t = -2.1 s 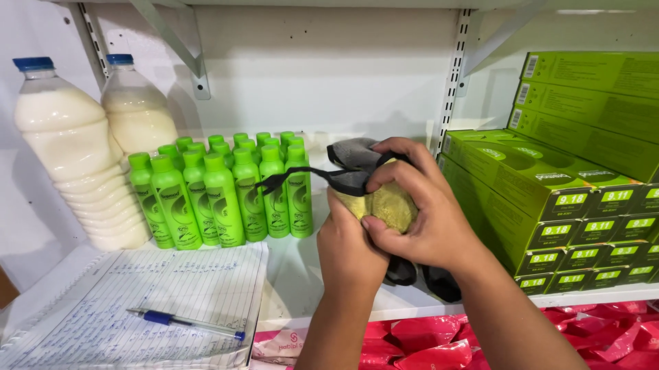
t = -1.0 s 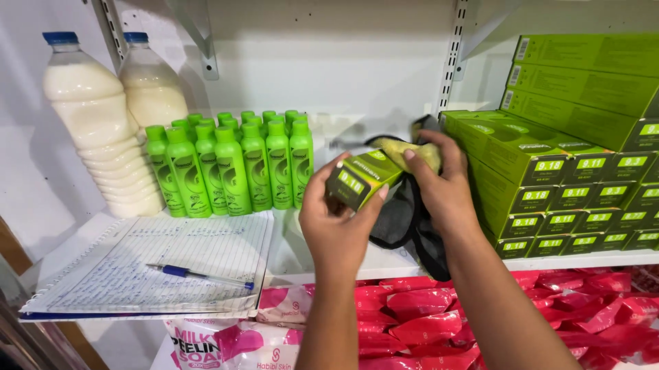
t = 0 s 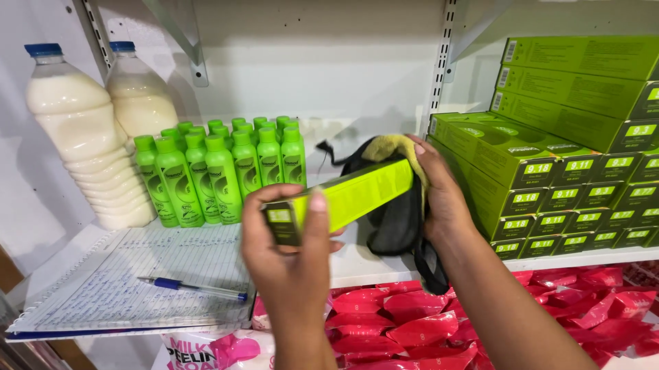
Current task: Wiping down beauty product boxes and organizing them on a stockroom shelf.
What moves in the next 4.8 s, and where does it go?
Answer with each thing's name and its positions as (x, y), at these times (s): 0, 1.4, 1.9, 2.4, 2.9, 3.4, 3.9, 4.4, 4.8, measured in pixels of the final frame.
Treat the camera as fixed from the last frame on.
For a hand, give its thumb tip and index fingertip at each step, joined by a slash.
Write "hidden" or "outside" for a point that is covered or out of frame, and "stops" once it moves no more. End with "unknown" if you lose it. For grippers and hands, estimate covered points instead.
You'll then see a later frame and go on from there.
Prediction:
yellow and grey cloth: (399, 211) (397, 197) (397, 197) (397, 197) (397, 197) (397, 197) (368, 220) (385, 249) (369, 210)
green 9.18 product box: (342, 199) (405, 128) (500, 114) (508, 119) (509, 121) (501, 123) stops
left hand: (317, 199)/(297, 192) (418, 180)/(401, 126) (511, 141)/(523, 88) (478, 155)/(520, 82) (485, 158)/(513, 84) (373, 187)/(380, 127) (324, 203)/(320, 169) (331, 202)/(314, 173) (341, 205)/(323, 178)
right hand: (419, 148)/(404, 137) (441, 226)/(447, 186) (575, 174)/(612, 116) (531, 169)/(606, 96) (525, 159)/(581, 109) (406, 205)/(420, 148) (328, 213)/(334, 185) (347, 230)/(350, 192) (343, 199)/(344, 169)

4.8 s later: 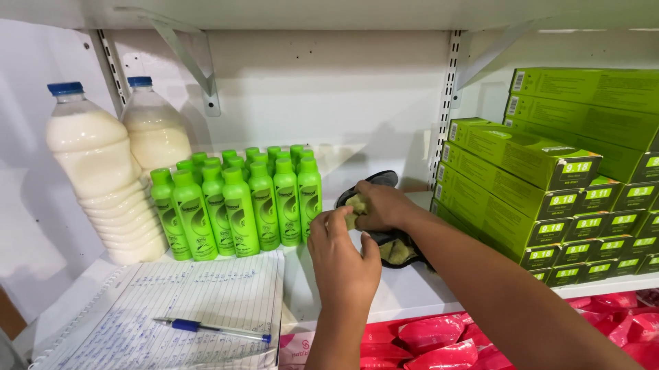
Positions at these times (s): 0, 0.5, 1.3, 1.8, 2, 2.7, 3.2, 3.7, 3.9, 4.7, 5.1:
yellow and grey cloth: (386, 236) (413, 312) (411, 267) (384, 232) (375, 228) (394, 315) (415, 255) (375, 225) (371, 219) (411, 308) (376, 219)
left hand: (365, 236)/(347, 209) (354, 229)/(339, 207) (349, 226)/(334, 201) (347, 237)/(338, 204) (345, 242)/(342, 204) (356, 235)/(336, 212) (359, 240)/(339, 214) (353, 234)/(335, 206) (351, 232)/(337, 205) (347, 236)/(333, 207) (345, 242)/(333, 221)
right hand: (361, 226)/(360, 196) (439, 338)/(404, 289) (371, 214)/(396, 170) (362, 213)/(373, 188) (351, 212)/(362, 191) (397, 318)/(372, 279) (379, 207)/(400, 155) (344, 215)/(359, 191) (340, 209)/(353, 190) (374, 276)/(367, 252) (362, 187)/(348, 163)

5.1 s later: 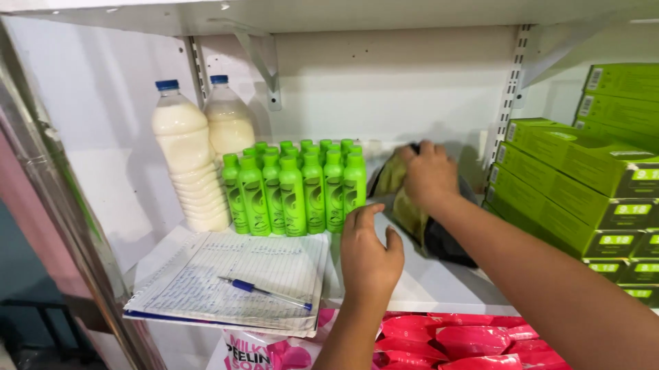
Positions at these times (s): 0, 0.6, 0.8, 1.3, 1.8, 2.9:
yellow and grey cloth: (422, 211) (405, 215) stops
blue ballpoint pen: (266, 292) (266, 292) (273, 279) (291, 249) (296, 247) hidden
spiral notebook: (237, 277) (237, 277) (237, 277) (237, 277) (237, 277) (239, 231)
left hand: (389, 227)/(379, 206) (359, 251)/(353, 233) (289, 225)/(261, 195) (253, 244)/(216, 220) (265, 242)/(240, 215) (257, 260)/(192, 252)
right hand: (410, 179)/(399, 155) (353, 232)/(353, 212) (290, 284)/(287, 266) (309, 251)/(293, 225) (319, 258)/(303, 244) (317, 254)/(308, 237)

